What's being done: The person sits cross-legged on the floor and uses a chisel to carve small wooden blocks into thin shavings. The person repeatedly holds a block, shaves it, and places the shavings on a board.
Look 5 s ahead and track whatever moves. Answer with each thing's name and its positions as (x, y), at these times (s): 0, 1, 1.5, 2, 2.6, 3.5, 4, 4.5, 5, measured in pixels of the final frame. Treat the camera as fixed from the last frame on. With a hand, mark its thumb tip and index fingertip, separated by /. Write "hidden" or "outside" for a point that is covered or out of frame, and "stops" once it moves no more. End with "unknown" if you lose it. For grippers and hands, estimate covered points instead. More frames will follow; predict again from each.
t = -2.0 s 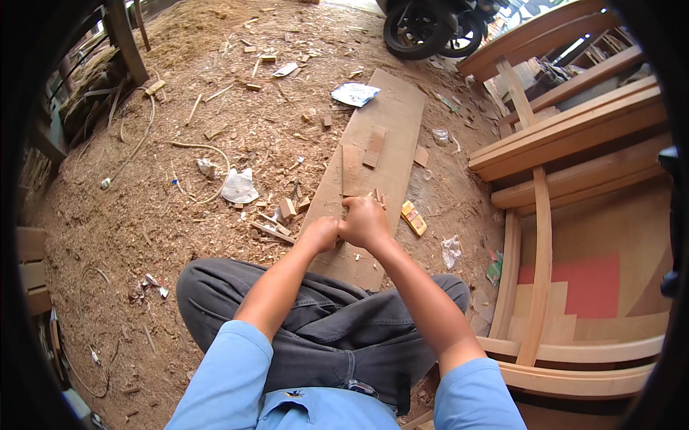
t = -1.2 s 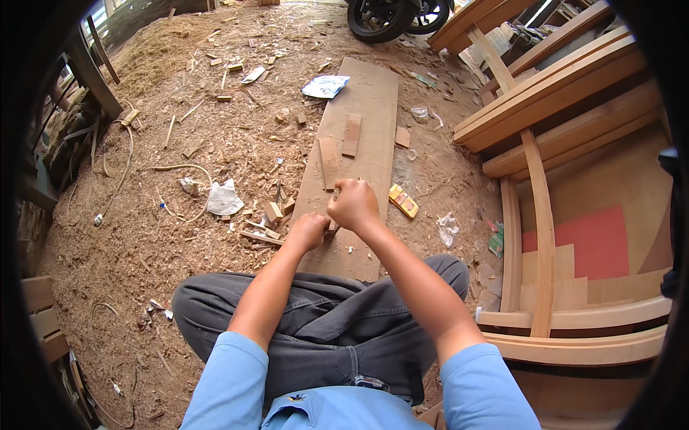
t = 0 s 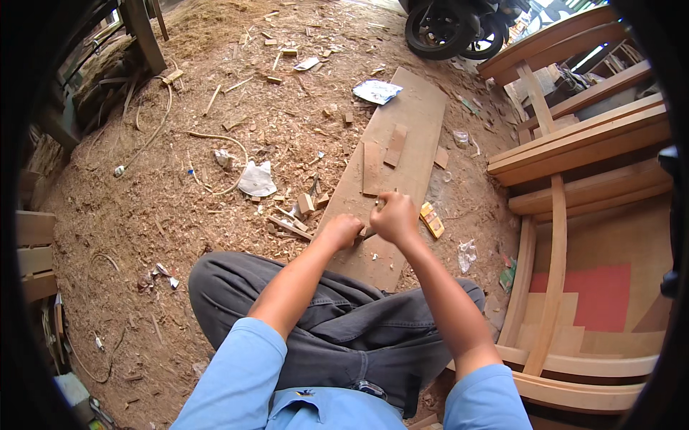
metal carving chisel: (374, 218) (406, 210) (378, 224) (377, 219) (375, 225) (376, 218) (376, 215) (378, 223) (376, 217)
small wooden block: (358, 239) (383, 214) (361, 240) stops
left hand: (353, 234)/(354, 232) (375, 219)/(374, 218) (354, 236)/(357, 234) (354, 236)/(357, 235) (353, 234)/(357, 233) (353, 234)/(356, 233) (352, 233)/(357, 232) (352, 234)/(356, 233) (358, 235)/(358, 232)
right hand: (381, 204)/(383, 193) (413, 196)/(416, 193) (383, 210)/(387, 199) (378, 217)/(379, 209) (378, 214)/(382, 208) (373, 219)/(376, 211) (374, 217)/(377, 207) (383, 207)/(387, 200) (379, 204)/(385, 200)

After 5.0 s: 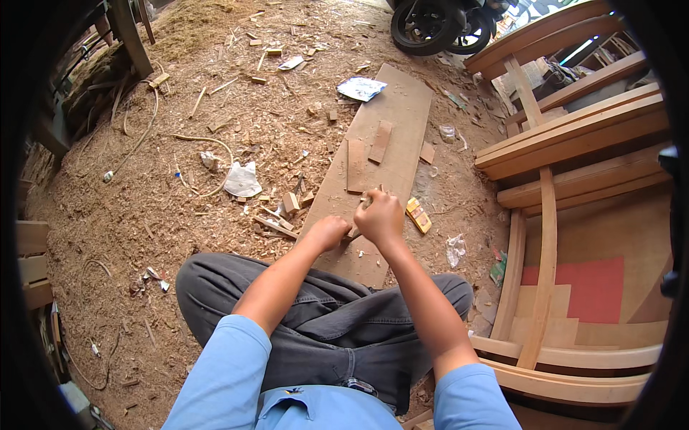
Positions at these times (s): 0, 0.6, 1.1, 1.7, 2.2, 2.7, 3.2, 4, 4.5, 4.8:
metal carving chisel: (360, 217) (391, 200) (358, 229) (390, 221) (389, 219) (386, 213) (397, 211) (387, 215) stops
small wooden block: (347, 239) (371, 210) (343, 237) (346, 225) stops
thin wood sliver: hidden hidden (364, 282) (364, 282) (363, 284) (367, 253) (366, 236) stops
left hand: (344, 236)/(344, 233) (365, 213)/(368, 211) (339, 233)/(342, 230) (346, 218)/(346, 203) (355, 281)/(354, 274) (364, 254)/(358, 250) outside/(413, 427) (535, 419)/outside outside outside
right hand: (362, 205)/(368, 200) (397, 180)/(401, 172) (364, 213)/(368, 206) (402, 197)/(409, 190) (401, 196)/(410, 190) (401, 193)/(411, 187) (412, 191)/(421, 186) (404, 193)/(414, 187) stops

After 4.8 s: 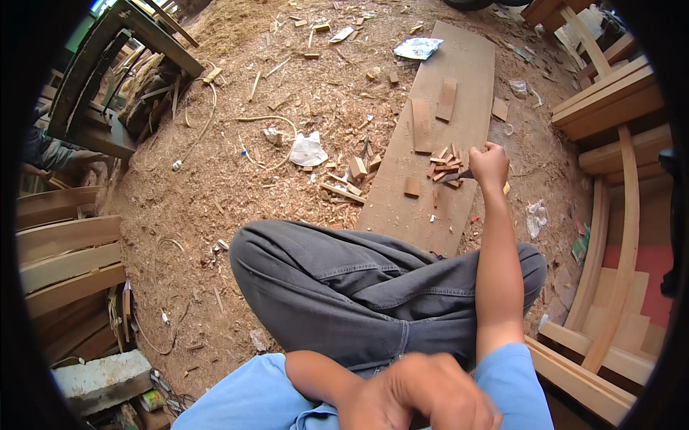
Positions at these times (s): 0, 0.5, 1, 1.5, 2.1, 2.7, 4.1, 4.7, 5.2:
metal carving chisel: (460, 175) (459, 174) (460, 173) (459, 173) (455, 174) (454, 172) (437, 176) (432, 179) (424, 165)
left hand: outside outside outside outside outside outside/(424, 427) (409, 190)/(411, 186) (414, 195)/(415, 190) (412, 198)/(414, 191)
right hand: (475, 150)/(484, 145) (474, 149)/(485, 143) (476, 149)/(486, 143) (475, 147)/(484, 141) (468, 148)/(479, 143) (471, 149)/(481, 145) (444, 153)/(449, 149) (437, 155)/(440, 153) (426, 159)/(429, 155)

